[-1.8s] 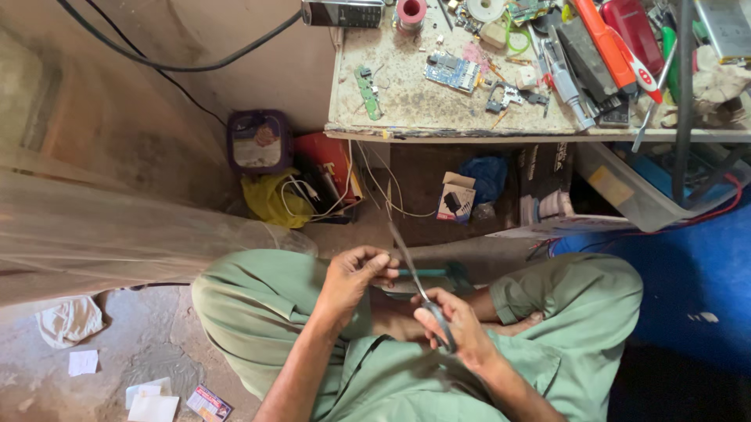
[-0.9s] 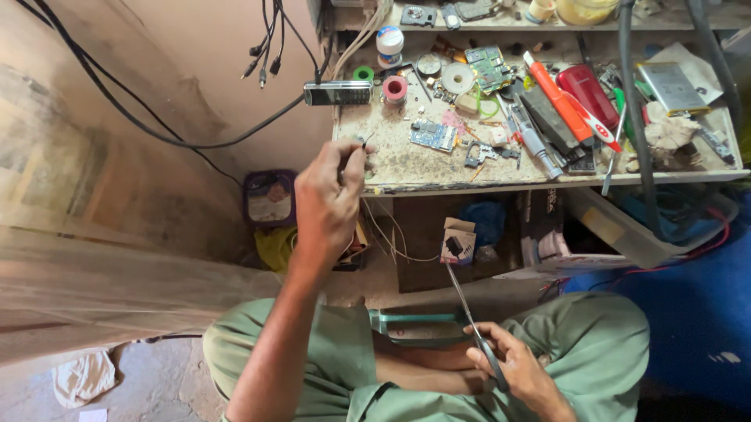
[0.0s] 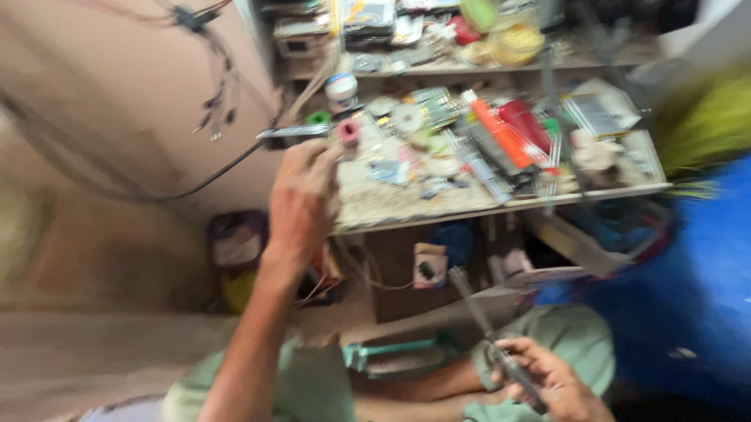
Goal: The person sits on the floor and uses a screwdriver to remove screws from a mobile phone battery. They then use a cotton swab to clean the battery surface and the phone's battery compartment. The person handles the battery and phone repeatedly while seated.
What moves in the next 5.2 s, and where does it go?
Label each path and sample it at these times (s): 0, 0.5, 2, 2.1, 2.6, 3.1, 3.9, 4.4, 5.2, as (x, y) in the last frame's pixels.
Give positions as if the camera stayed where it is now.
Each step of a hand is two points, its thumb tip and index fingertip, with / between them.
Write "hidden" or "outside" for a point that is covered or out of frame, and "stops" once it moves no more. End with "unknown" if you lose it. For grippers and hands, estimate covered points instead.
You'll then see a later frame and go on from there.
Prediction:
grey-handled scissors: (495, 342) (743, 98) (645, 47) stops
blue circuit board: (388, 172) (388, 172) (385, 177) (385, 177) (377, 178) (358, 160) (349, 157) stops
left hand: (333, 173)/(339, 149) (338, 166)/(337, 143) (343, 184)/(342, 166) (343, 186)/(342, 167) (360, 204)/(363, 155) (346, 182)/(338, 140) (334, 181)/(325, 137) stops
right hand: (509, 393)/(493, 343) outside/(722, 107) (398, 194)/(397, 158) (400, 192)/(398, 155) (398, 194)/(396, 150) (404, 175)/(398, 156) (401, 189)/(404, 179) (408, 199)/(401, 194) (416, 188)/(409, 184)

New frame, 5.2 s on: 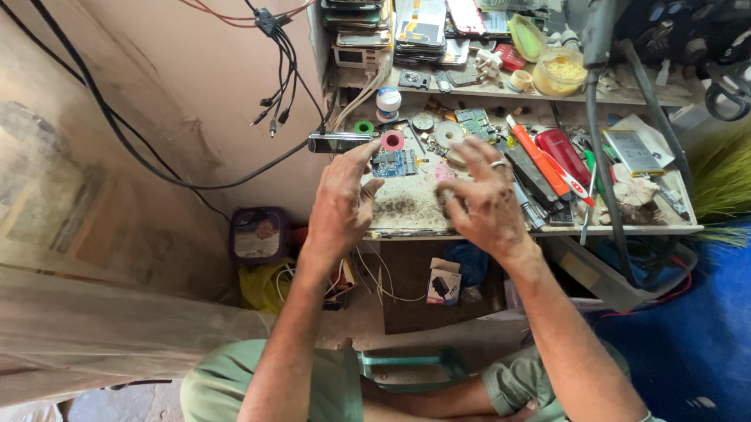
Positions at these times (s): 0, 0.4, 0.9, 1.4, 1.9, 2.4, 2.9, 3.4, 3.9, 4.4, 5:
blue circuit board: (394, 163) (394, 163) (403, 184) stops
left hand: (378, 184)/(379, 138) (381, 183)/(380, 139) (395, 200)/(392, 153) (392, 197)/(393, 150) (397, 196)/(397, 151) (399, 195)/(399, 154) (399, 195)/(400, 156) (398, 197)/(398, 158) (399, 196)/(399, 162) stops
right hand: (451, 196)/(444, 192) (464, 189)/(447, 189) (465, 184)/(452, 172) (501, 157)/(496, 144) (527, 206)/(537, 194) (507, 198)/(513, 183) (500, 194)/(512, 189) (508, 161)/(514, 162) (496, 173)/(504, 164) (483, 195)/(494, 188) (485, 208)/(495, 191)

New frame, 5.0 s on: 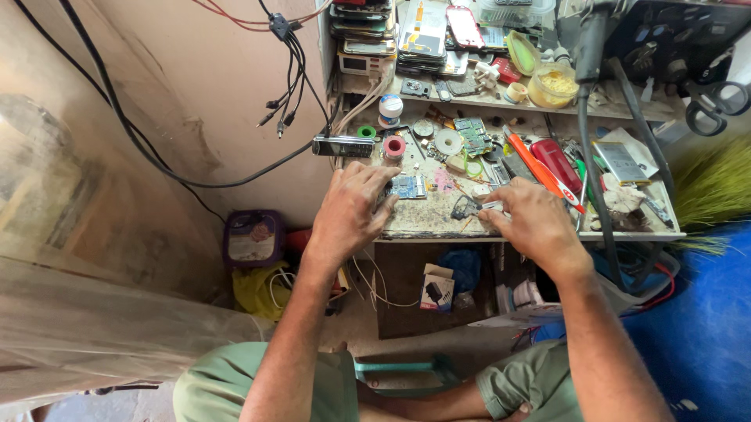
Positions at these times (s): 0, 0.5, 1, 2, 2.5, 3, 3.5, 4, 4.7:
small black phone part with wires: (468, 207) (475, 173) stops
thin silver metal blade: (492, 205) (503, 160) (501, 173) (502, 182) (495, 184) (468, 210) (471, 210) stops
left hand: (396, 200)/(397, 170) (397, 201)/(398, 174) (398, 201)/(400, 171) (396, 199)/(400, 172) (395, 199)/(402, 176) (450, 191)/(445, 184) (445, 192)/(444, 182) (446, 194)/(446, 184) (447, 195)/(446, 188)
right hand: (483, 215)/(493, 199) (491, 169)/(499, 165) (499, 176)/(498, 174) (497, 193)/(497, 185) (486, 191)/(490, 184) (466, 208)/(465, 199) (460, 208)/(468, 194) (463, 204)/(468, 194) (467, 206)/(471, 198)

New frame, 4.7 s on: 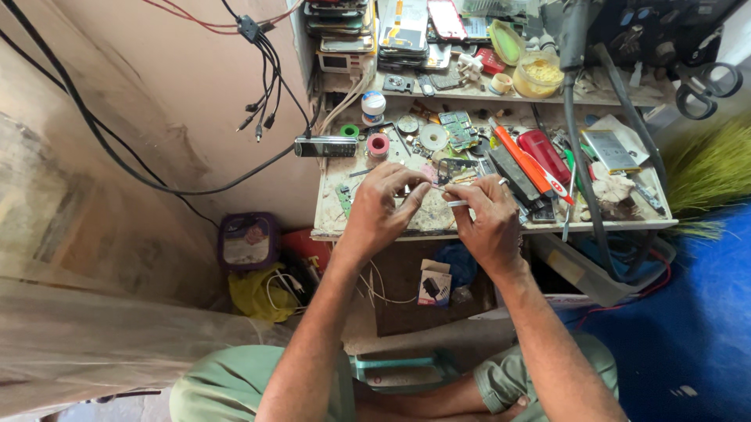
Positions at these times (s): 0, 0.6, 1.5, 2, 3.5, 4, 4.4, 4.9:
small black phone part with wires: (455, 165) (455, 165) (455, 165) (455, 165) (449, 165) (455, 146) (461, 142) (447, 164)
thin silver metal blade: (458, 203) (457, 202) (456, 200) (461, 194) (465, 166) (484, 148) (491, 144) (477, 147)
left hand: (427, 187)/(425, 180) (421, 183)/(415, 182) (425, 191)/(423, 184) (412, 176)/(409, 159) (414, 179)/(415, 167) (416, 180)/(417, 169) (421, 180)/(420, 171) (423, 182)/(416, 182)
right hand: (449, 197)/(452, 189) (447, 197)/(452, 186) (446, 198)/(447, 186) (453, 189)/(456, 185) (459, 172)/(462, 152) (476, 155)/(477, 147) (482, 151)/(487, 144) (469, 148)/(469, 147)

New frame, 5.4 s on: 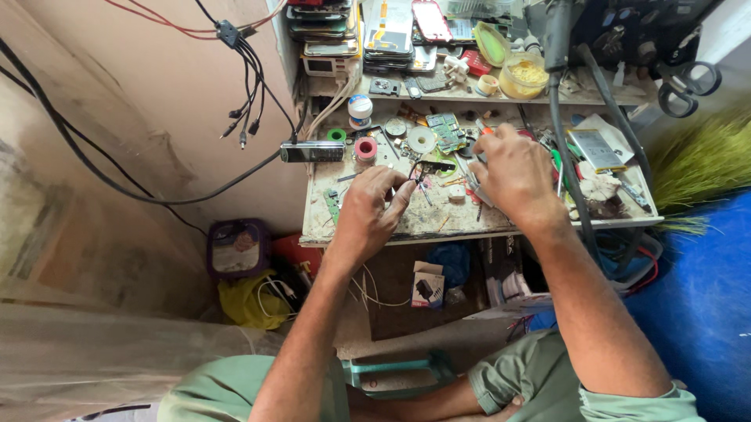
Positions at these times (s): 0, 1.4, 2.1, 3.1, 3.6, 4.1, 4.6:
small black phone part with wires: (435, 168) (438, 162) (419, 173) stops
left hand: (411, 186)/(403, 189) (404, 182)/(400, 181) (408, 188)/(404, 181) (404, 189)/(401, 182) (404, 193)/(399, 189) (403, 191)/(398, 186) (400, 198)/(395, 192)
right hand: (469, 165)/(476, 153) (460, 168)/(455, 164) (434, 171)/(424, 166) (416, 185)/(410, 181) (416, 188)/(411, 192) (413, 193)/(410, 188) (411, 197)/(408, 195)

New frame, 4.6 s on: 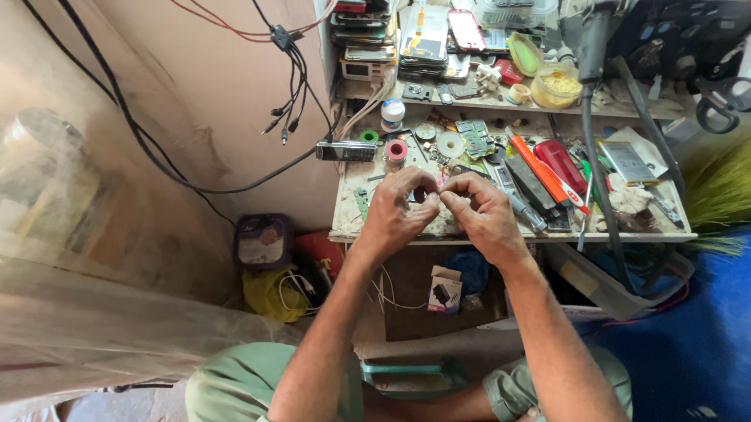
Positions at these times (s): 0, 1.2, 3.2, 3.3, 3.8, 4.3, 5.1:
small black phone part with wires: (455, 172) (454, 170) (454, 172) hidden hidden hidden (489, 154)
long thin black tube: (420, 147) (420, 147) (420, 147) (420, 147) (437, 142) (456, 137) (433, 308)
left hand: (436, 198)/(431, 191) (357, 181)/(352, 179) (408, 390)/(399, 373) (405, 358)/(395, 342) (399, 322)/(390, 313) (394, 319)/(389, 311) (408, 292)/(417, 278)
right hand: (445, 198)/(442, 195) (445, 190)/(442, 188) (444, 184)/(448, 182) (444, 167)/(451, 164) (436, 153)/(446, 156) (456, 158)/(460, 166) (448, 342)/(444, 330)

